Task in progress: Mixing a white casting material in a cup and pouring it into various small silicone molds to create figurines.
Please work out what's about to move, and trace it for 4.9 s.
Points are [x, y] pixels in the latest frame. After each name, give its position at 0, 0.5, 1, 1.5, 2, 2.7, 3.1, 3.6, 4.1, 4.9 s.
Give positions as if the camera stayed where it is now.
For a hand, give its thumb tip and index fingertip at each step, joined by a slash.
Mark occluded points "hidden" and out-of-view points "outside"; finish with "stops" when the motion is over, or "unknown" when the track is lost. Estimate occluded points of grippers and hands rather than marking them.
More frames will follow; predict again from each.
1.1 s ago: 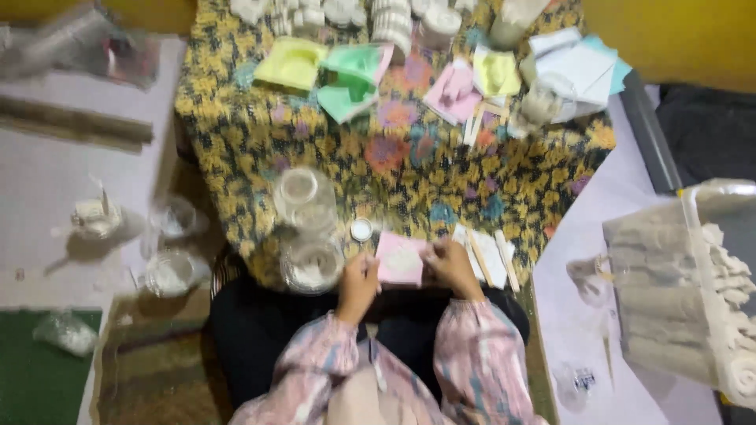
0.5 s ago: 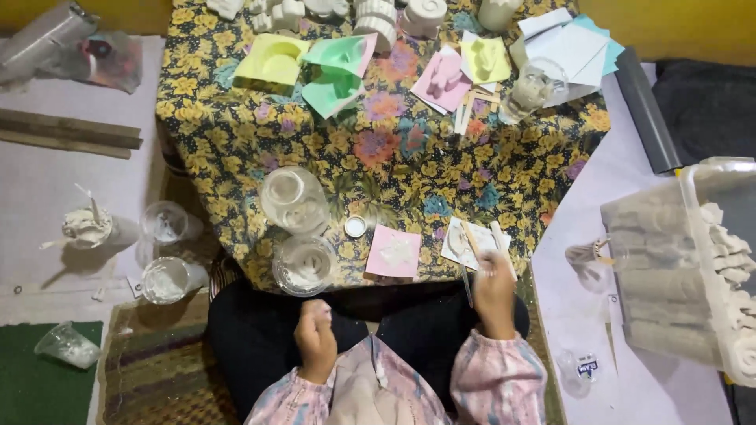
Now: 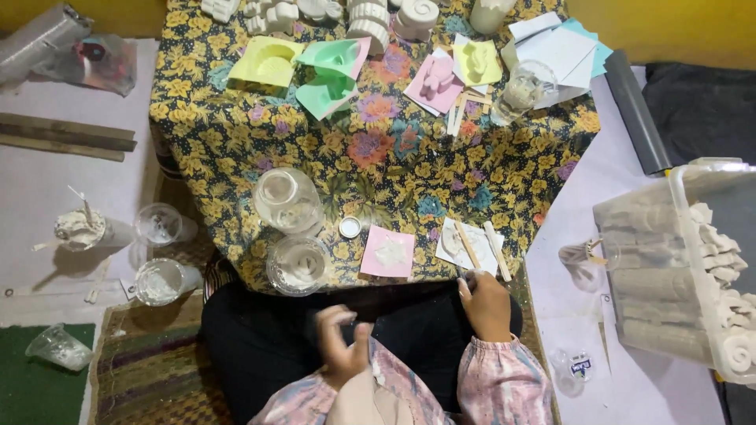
plaster-coated metal spoon: [452, 254] [451, 249] [450, 247] [454, 246] [456, 248] [459, 251] [461, 249] [456, 248] [454, 250] [474, 263]
left hand: [365, 324]/[351, 315] [448, 267]/[454, 275] [443, 262]/[446, 274] [443, 266]/[448, 278] [447, 269]/[447, 274] [449, 271]/[446, 279] [446, 267]/[445, 273] [447, 264]/[441, 274] [445, 267]/[439, 279] [459, 281]/[451, 292]
right hand: [462, 284]/[469, 276] [459, 285]/[463, 277] [504, 262]/[510, 263] [497, 265]/[499, 272] [500, 272]/[502, 270] [490, 267]/[491, 275] [505, 262]/[506, 279] [491, 284]/[486, 276] [500, 268]/[501, 281] [512, 265]/[502, 271]

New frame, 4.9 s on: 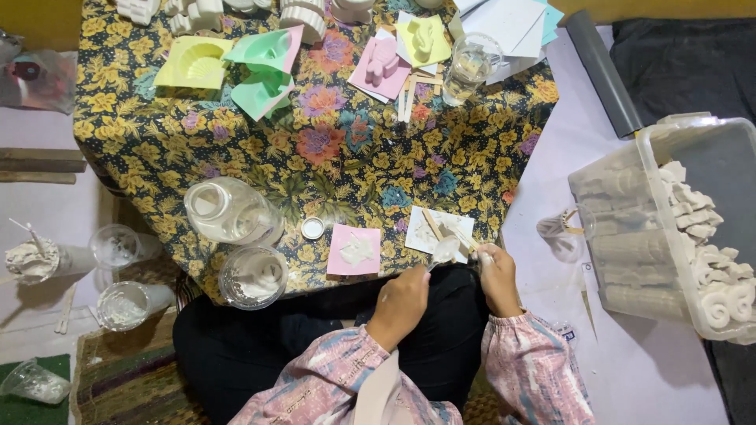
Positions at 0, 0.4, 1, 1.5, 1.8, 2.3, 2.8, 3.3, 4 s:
plaster-coated metal spoon: [443, 253] [452, 250] [434, 236] [437, 241] [428, 246] [437, 233] [448, 238] [456, 249] [439, 238]
plaster-coated craft stick: [465, 240] [471, 242] [480, 246] [454, 244] [472, 236] [470, 241] [475, 243] [477, 243] [483, 243]
left hand: [428, 273]/[421, 285] [439, 266]/[433, 274] [425, 251]/[420, 267] [428, 254]/[419, 274] [420, 262]/[412, 280] [425, 251]/[420, 263] [430, 255]/[428, 256] [433, 267]/[435, 259] [421, 255]/[421, 253]
right hand: [484, 249]/[474, 256] [482, 249]/[480, 263] [492, 258]/[484, 259] [470, 258]/[479, 271] [481, 247]/[487, 252] [483, 252]/[485, 263] [488, 251]/[490, 268] [492, 250]/[490, 267] [499, 252]/[491, 256]

